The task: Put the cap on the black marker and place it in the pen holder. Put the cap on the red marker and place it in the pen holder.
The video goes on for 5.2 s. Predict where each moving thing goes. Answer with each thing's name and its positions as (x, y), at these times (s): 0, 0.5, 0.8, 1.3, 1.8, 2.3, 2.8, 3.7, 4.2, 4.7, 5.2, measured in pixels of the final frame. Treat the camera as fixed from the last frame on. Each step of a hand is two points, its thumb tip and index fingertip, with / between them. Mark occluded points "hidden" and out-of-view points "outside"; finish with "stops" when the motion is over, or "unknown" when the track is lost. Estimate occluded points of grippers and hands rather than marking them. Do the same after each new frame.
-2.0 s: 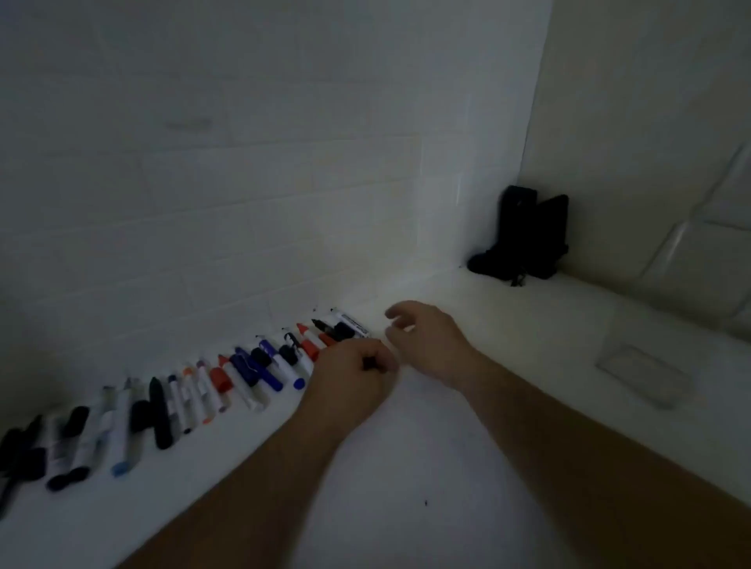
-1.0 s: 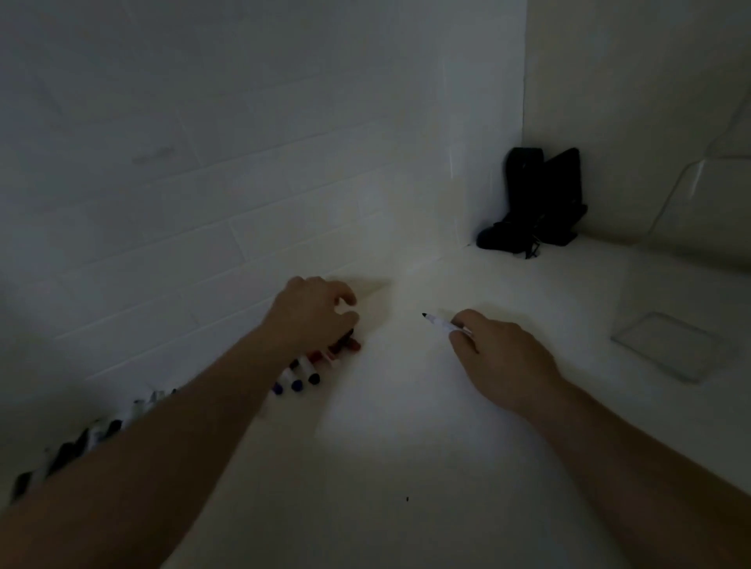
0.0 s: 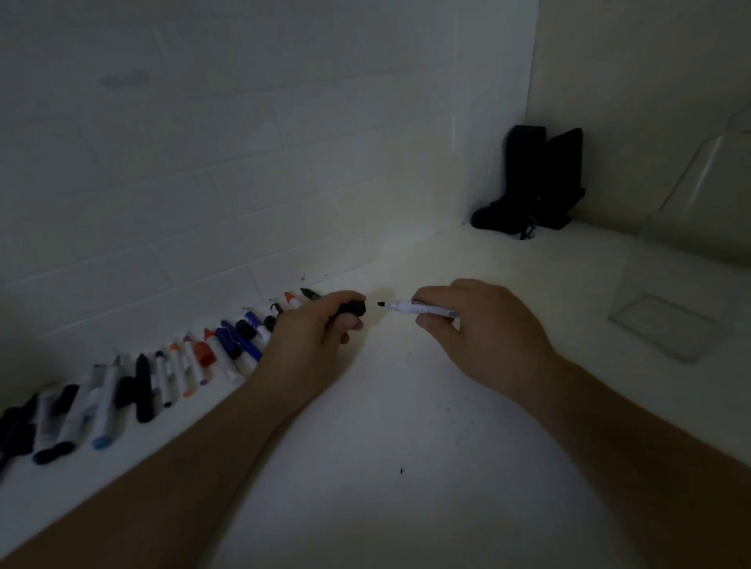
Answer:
white marker with black tip: (422, 310) (421, 321) (420, 333) (413, 334) (532, 309) (679, 277) (501, 284) (442, 261) stops
black marker cap: (353, 309) (367, 320) (380, 334) (385, 334) (512, 277) (673, 205) (484, 217) (441, 226) stops
clear acrylic pen holder: (692, 235) (692, 235) (692, 235) (692, 235) (692, 235) (748, 192) (524, 195) (489, 196) stops
dark-barreled red marker: (313, 296) (313, 296) (313, 296) (313, 296) (313, 296) (313, 296) (313, 296) (313, 296) (348, 310) (393, 307) (398, 302)
slim red marker cap: (317, 312) (317, 312) (317, 312) (317, 312) (317, 312) (317, 312) (317, 312) (317, 312) (317, 312) (317, 312) (336, 307)
left hand: (345, 315)/(362, 299) (359, 327)/(376, 313) (376, 337)/(386, 332) (385, 335)/(394, 336) (409, 375)/(425, 344) (408, 379)/(424, 358) (409, 377)/(421, 360) (308, 314)/(323, 307) (269, 315)/(287, 302) (312, 298)/(326, 295) (330, 310)/(337, 308)
right hand: (424, 311)/(417, 309) (417, 323)/(412, 319) (404, 330)/(420, 345) (399, 334)/(404, 334) (557, 221)/(558, 202) (688, 209)/(691, 169) (472, 239)/(476, 201) (364, 310)/(349, 286) (365, 308)/(367, 307) (391, 314)/(395, 312) (398, 306)/(399, 310)

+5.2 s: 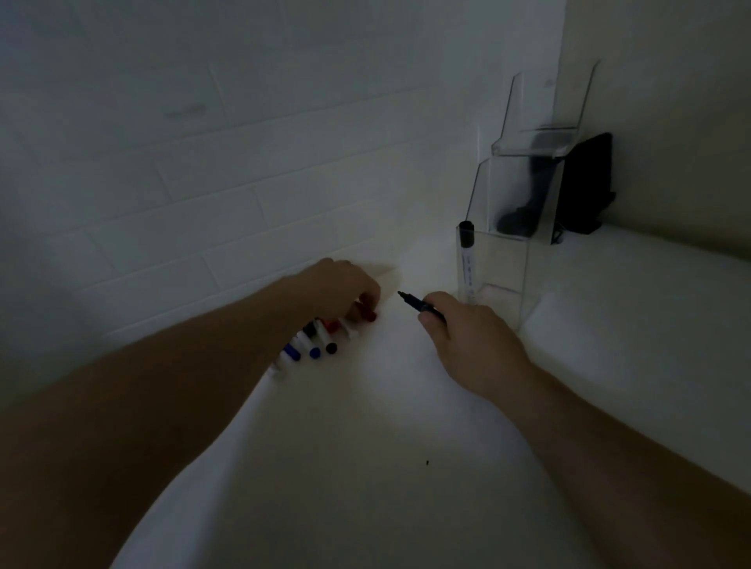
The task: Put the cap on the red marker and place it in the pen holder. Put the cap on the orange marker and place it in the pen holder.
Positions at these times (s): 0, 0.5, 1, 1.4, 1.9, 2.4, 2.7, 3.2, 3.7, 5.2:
dark-barreled red marker: (425, 306) (423, 313) (405, 336) (408, 338) (411, 343) (410, 346) (436, 313) (480, 258) (479, 283) (501, 281)
slim red marker cap: (366, 311) (352, 322) (363, 339) (367, 336) (377, 343) (379, 341) (421, 223) (475, 205) (488, 241) (521, 253)
white marker with orange tip: (349, 327) (349, 327) (349, 327) (349, 327) (349, 327) (349, 327) (349, 327) (349, 327) (349, 327) (401, 295)
left hand: (360, 313)/(367, 311) (353, 335)/(350, 318) (362, 346)/(365, 324) (359, 336)/(372, 327) (362, 344)/(376, 344) (361, 343)/(372, 344) (351, 344)/(385, 332) (363, 361)/(391, 357) (371, 365)/(398, 364) (332, 316)/(332, 295)
right hand: (425, 310)/(426, 314) (417, 319)/(415, 311) (390, 341)/(394, 337) (392, 339)/(398, 346) (384, 349)/(390, 344) (380, 346)/(377, 346) (415, 247)/(413, 228) (469, 214)/(465, 183) (479, 243)/(477, 191) (406, 304)/(400, 278)

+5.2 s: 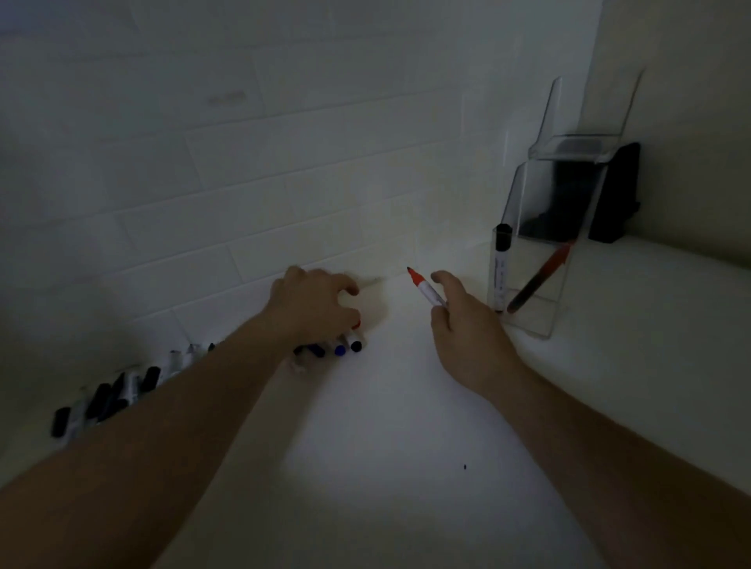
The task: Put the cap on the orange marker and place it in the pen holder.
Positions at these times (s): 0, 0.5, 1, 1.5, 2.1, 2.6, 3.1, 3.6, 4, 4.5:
white marker with orange tip: (432, 294) (433, 287) (418, 318) (402, 333) (406, 341) (415, 327) (463, 298) (515, 266) (510, 285) (511, 283)
orange marker cap: (356, 323) (362, 292) (347, 321) (370, 336) (373, 340) (392, 325) (524, 141) (520, 206) (518, 243) (518, 243)
white marker with dark label: (353, 339) (353, 339) (353, 339) (353, 339) (353, 339) (353, 339) (353, 339) (353, 339) (353, 339) (367, 325)
left hand: (358, 314)/(356, 292) (374, 292)/(379, 291) (346, 331)/(349, 308) (368, 342)/(378, 327) (369, 343)/(371, 338) (347, 339)/(380, 313) (394, 366)/(420, 337) (395, 372)/(422, 356) (395, 374)/(422, 360) (342, 340)/(374, 318)
right hand: (436, 304)/(430, 277) (433, 293)/(427, 289) (399, 320)/(402, 313) (386, 333)/(391, 334) (384, 335)/(395, 346) (400, 331)/(381, 305) (519, 163)/(521, 141) (519, 219)/(523, 196) (533, 234)/(525, 227) (456, 304)/(431, 281)

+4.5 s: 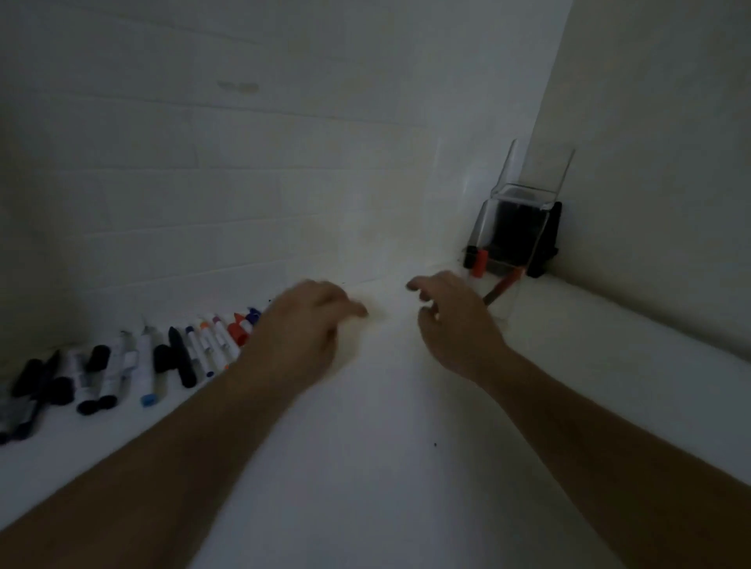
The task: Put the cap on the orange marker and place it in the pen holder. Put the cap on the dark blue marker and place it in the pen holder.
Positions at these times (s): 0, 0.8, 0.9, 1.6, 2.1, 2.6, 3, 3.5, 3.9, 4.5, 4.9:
white marker with dark label: (339, 305) (382, 298) (391, 295) (391, 309) (385, 294) (374, 316) (372, 319) (374, 341) (374, 343) (384, 324) (484, 218)
black marker cap: (303, 318) (303, 318) (303, 318) (314, 306) (322, 297) (316, 311) (332, 318) (343, 350) (342, 351) (357, 322) (487, 182)
left hand: (330, 328)/(359, 312) (257, 306)/(285, 287) (271, 303)/(292, 286) (318, 308)/(320, 303) (321, 303)/(330, 296) (317, 320)/(325, 305) (330, 323)/(339, 301) (341, 362)/(340, 355) (333, 363)/(333, 359) (339, 324)/(354, 323) (386, 373)/(395, 364)
right hand: (429, 307)/(409, 286) (384, 310)/(383, 307) (395, 303)/(386, 295) (379, 314)/(378, 305) (390, 304)/(377, 288) (363, 317)/(361, 314) (363, 318)/(357, 315) (354, 348)/(358, 344) (352, 349)/(355, 346) (367, 324)/(359, 327) (481, 195)/(480, 182)

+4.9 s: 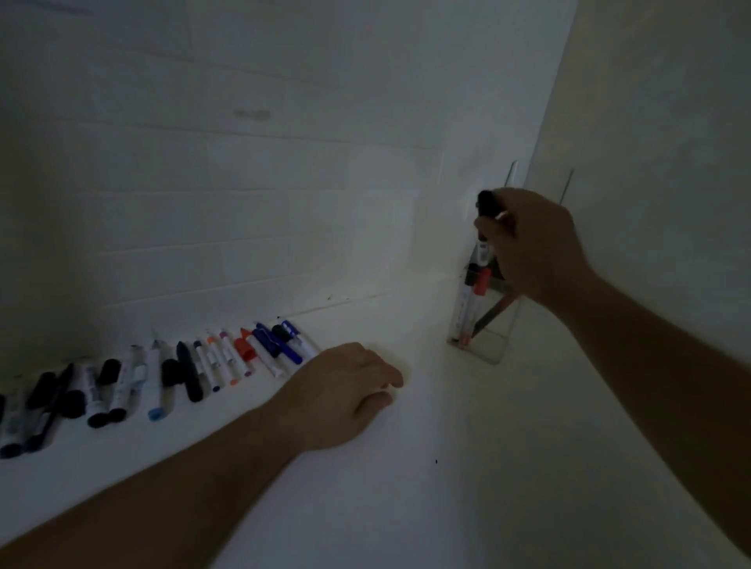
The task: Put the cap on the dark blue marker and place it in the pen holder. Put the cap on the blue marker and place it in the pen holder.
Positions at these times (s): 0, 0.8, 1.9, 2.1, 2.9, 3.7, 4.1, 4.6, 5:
white marker with dark label: (485, 238) (497, 311) stops
black marker cap: (487, 204) (493, 281) (492, 289) stops
white marker with blue label: (298, 337) (298, 337) (318, 331) (358, 327) (381, 308) (358, 327) (352, 331) (351, 341) (349, 340)
dark navy marker cap: (280, 333) (280, 333) (280, 333) (280, 333) hidden (296, 325) (305, 332) (318, 346) (320, 346)
left hand: (389, 389)/(398, 380) (388, 393)/(394, 394) (258, 299)/(273, 294) (271, 319)/(285, 310) (317, 293)/(317, 291) (301, 329)/(293, 323) (308, 339)/(301, 330) (311, 355)/(316, 348) (307, 358)/(315, 353)
right hand: (481, 216)/(480, 204) (504, 277)/(486, 281) (322, 347)/(327, 357) (356, 330)/(367, 335) (371, 314)/(381, 324) (341, 327)/(349, 329) (334, 332)/(342, 327) (336, 344)/(339, 338) (335, 344)/(338, 341)

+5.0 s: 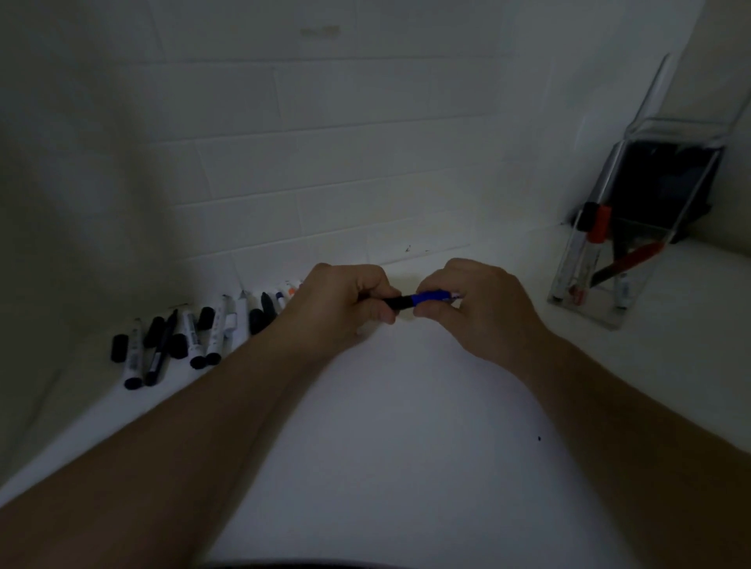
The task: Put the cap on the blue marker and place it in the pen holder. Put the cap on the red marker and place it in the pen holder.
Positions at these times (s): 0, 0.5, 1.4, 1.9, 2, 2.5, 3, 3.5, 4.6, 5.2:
white marker with blue label: (433, 297) (420, 273) (621, 249) (615, 255) (614, 256) (609, 262) (609, 262) (609, 262) hidden hidden
dark navy marker cap: (399, 303) (404, 266) (631, 198) hidden hidden hidden (607, 243) hidden hidden hidden
blue pen: (363, 303) (363, 303) (363, 303) (363, 303) (363, 303) (355, 293) (434, 288) (435, 284) (459, 290) (452, 295)
blue pen cap: (347, 300) (347, 300) (347, 300) (347, 300) (347, 300) (347, 300) (347, 300) (347, 300) (386, 280) (417, 291)
left hand: (386, 315)/(395, 310) (398, 265)/(390, 267) (476, 370)/(487, 361) (459, 352)/(472, 346) (446, 337)/(459, 334) (319, 254)/(340, 243) (334, 276)/(351, 269) (344, 278)/(363, 276) (378, 284)/(386, 267) (417, 294)/(424, 287)
right hand: (417, 301)/(419, 298) (422, 276)/(410, 273) (635, 202)/(633, 194) (617, 224)/(602, 192) (547, 255)/(524, 223) (367, 305)/(372, 306) (447, 305)/(435, 270) (447, 288)/(440, 292) (447, 286)/(443, 288) (438, 292)/(433, 294)

